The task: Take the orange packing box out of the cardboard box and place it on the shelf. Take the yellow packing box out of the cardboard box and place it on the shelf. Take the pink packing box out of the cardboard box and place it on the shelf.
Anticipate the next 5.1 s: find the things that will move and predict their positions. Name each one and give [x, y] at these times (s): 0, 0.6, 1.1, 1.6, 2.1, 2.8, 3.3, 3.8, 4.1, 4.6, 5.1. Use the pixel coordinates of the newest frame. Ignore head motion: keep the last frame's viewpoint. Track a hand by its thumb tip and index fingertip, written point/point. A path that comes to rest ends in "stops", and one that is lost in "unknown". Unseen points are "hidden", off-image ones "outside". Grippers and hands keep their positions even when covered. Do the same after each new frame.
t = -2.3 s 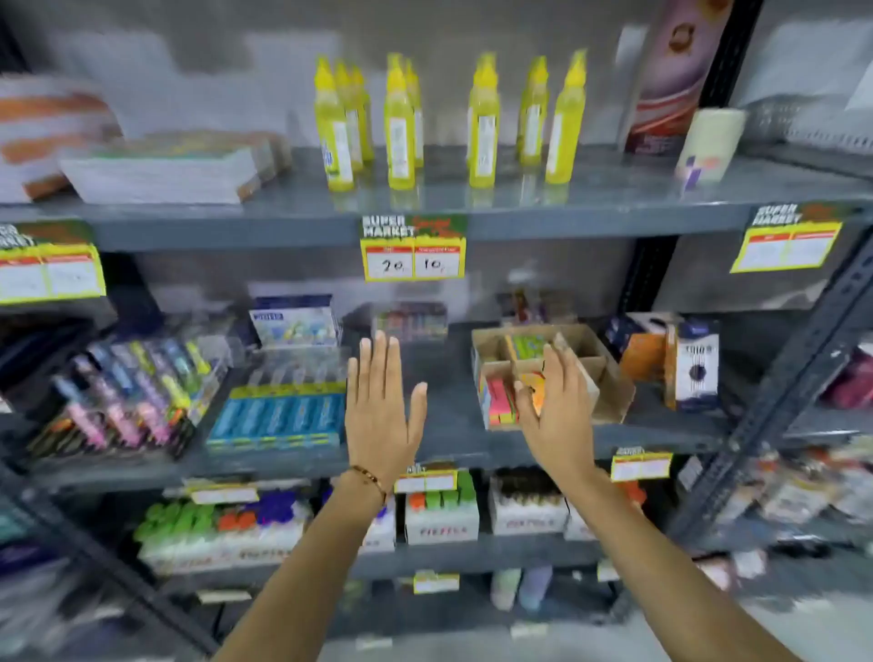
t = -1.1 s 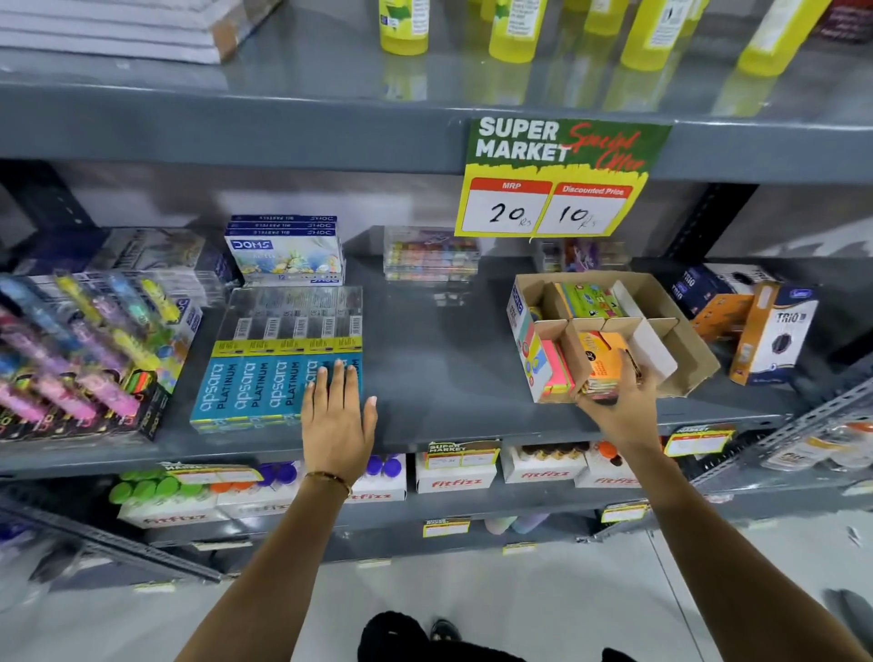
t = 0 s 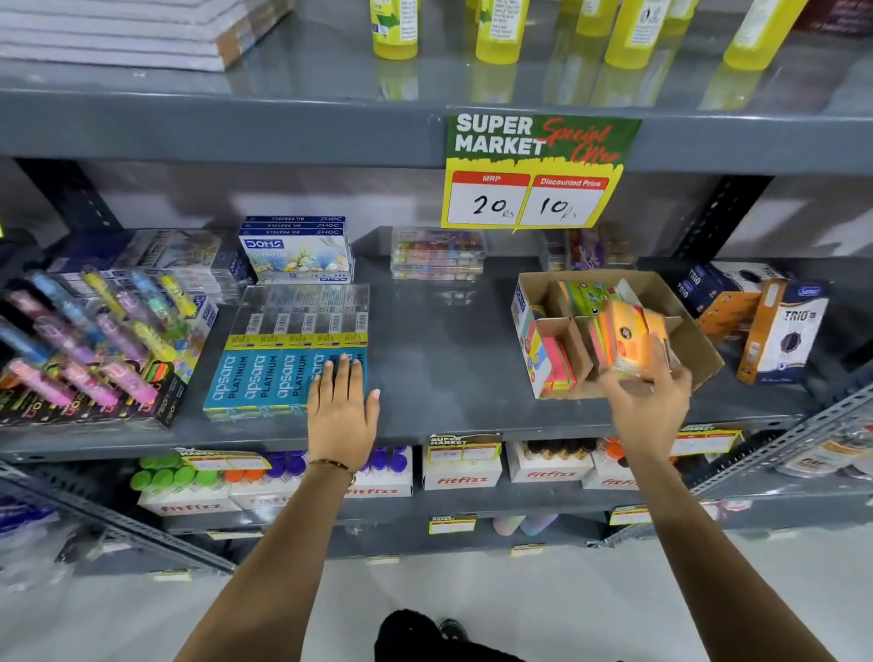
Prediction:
orange sticky-note pack: [636, 337] [469, 308] [465, 310] [413, 398] [409, 399] [409, 399] [409, 399] [409, 399] [409, 399] [409, 399] hidden
yellow sticky-note pack: hidden hidden hidden [471, 312] [468, 312] [471, 392] [477, 386] stops
pink sticky-note pack: hidden hidden hidden hidden hidden [473, 315] [470, 316] [408, 340] stops
orange sticky-note pack: hidden hidden hidden hidden hidden hidden hidden [472, 318] [467, 313] [425, 378] [416, 393]
right hand: [604, 370]/[655, 334] [450, 340]/[482, 302] [494, 334]/[474, 303] [430, 446]/[422, 419] [496, 339]/[468, 307] [491, 371]/[484, 348] [501, 333]/[473, 296] [418, 345]/[407, 331] [448, 329]/[481, 316] [408, 391]/[428, 361] [386, 409]/[410, 394]

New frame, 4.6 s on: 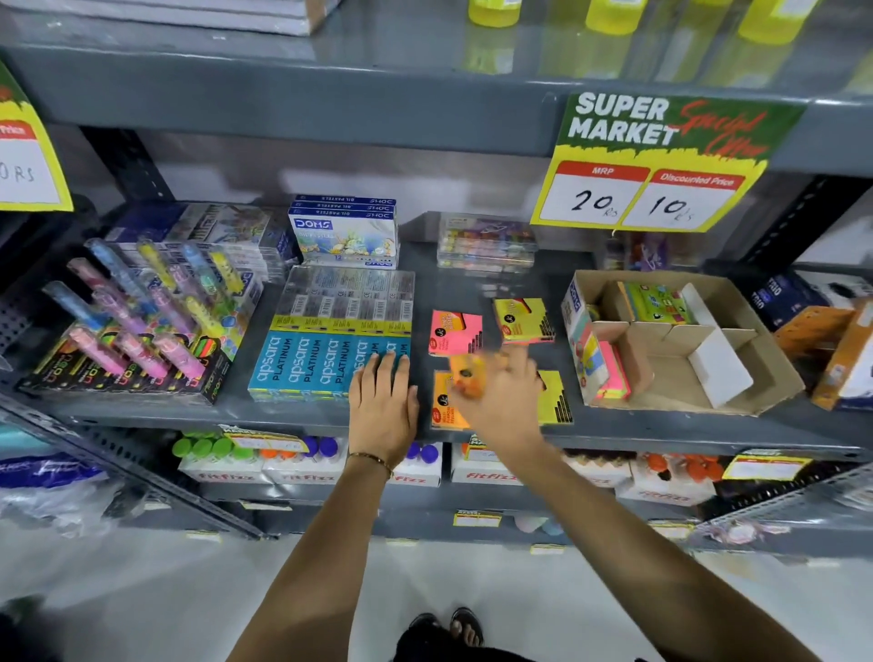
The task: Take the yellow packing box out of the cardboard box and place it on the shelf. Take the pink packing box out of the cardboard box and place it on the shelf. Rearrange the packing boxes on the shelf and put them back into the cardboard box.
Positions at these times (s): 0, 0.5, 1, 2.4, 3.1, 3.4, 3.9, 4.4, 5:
orange sticky-note pack: [471, 375] [459, 389] [460, 400] stops
yellow sticky-note pack: [524, 319] [524, 319] [517, 311] [537, 390] stops
pink sticky-note pack: hidden hidden hidden [515, 314] [450, 321] [449, 322] [522, 291] [672, 365] [666, 372]
right hand: [452, 388]/[474, 357] [429, 404]/[452, 390] [486, 329]/[529, 307] [491, 333]/[527, 321] [421, 336]/[472, 320] [414, 343]/[471, 321] [498, 316]/[543, 292] [640, 394]/[695, 367] [633, 394]/[665, 376]

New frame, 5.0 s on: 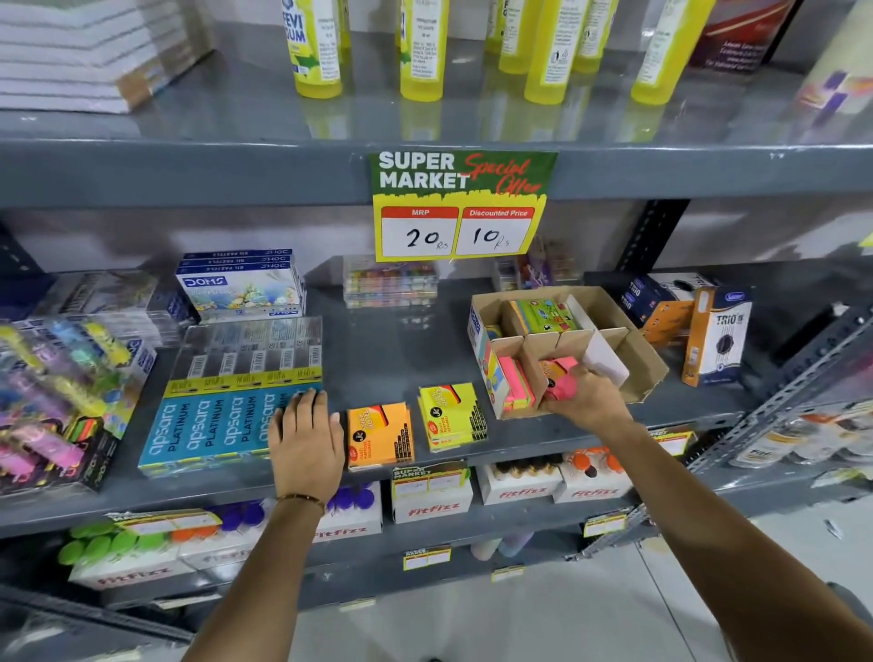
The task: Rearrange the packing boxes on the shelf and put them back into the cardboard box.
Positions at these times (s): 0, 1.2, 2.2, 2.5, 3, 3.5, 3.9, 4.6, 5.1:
orange sticky-note pack: [379, 435] [366, 425] [559, 367] [555, 369] [567, 374] [567, 374] [567, 374] hidden hidden
yellow sticky-note pack: [452, 415] [452, 415] [452, 415] [452, 415] [452, 415] [447, 411] [478, 368] [564, 366] [560, 371]
left hand: [330, 417]/[317, 405] [314, 433]/[299, 414] [390, 420]/[378, 405] [390, 420]/[378, 401] [389, 418]/[380, 400] [390, 422]/[377, 410] [406, 409]/[392, 399] stops
right hand: [538, 401]/[563, 380] [344, 443]/[386, 407] [543, 385]/[558, 362] [539, 388]/[554, 363] [461, 375]/[472, 369] [423, 435]/[461, 404] [463, 400]/[488, 360] [546, 386]/[567, 368] [574, 402]/[561, 345]

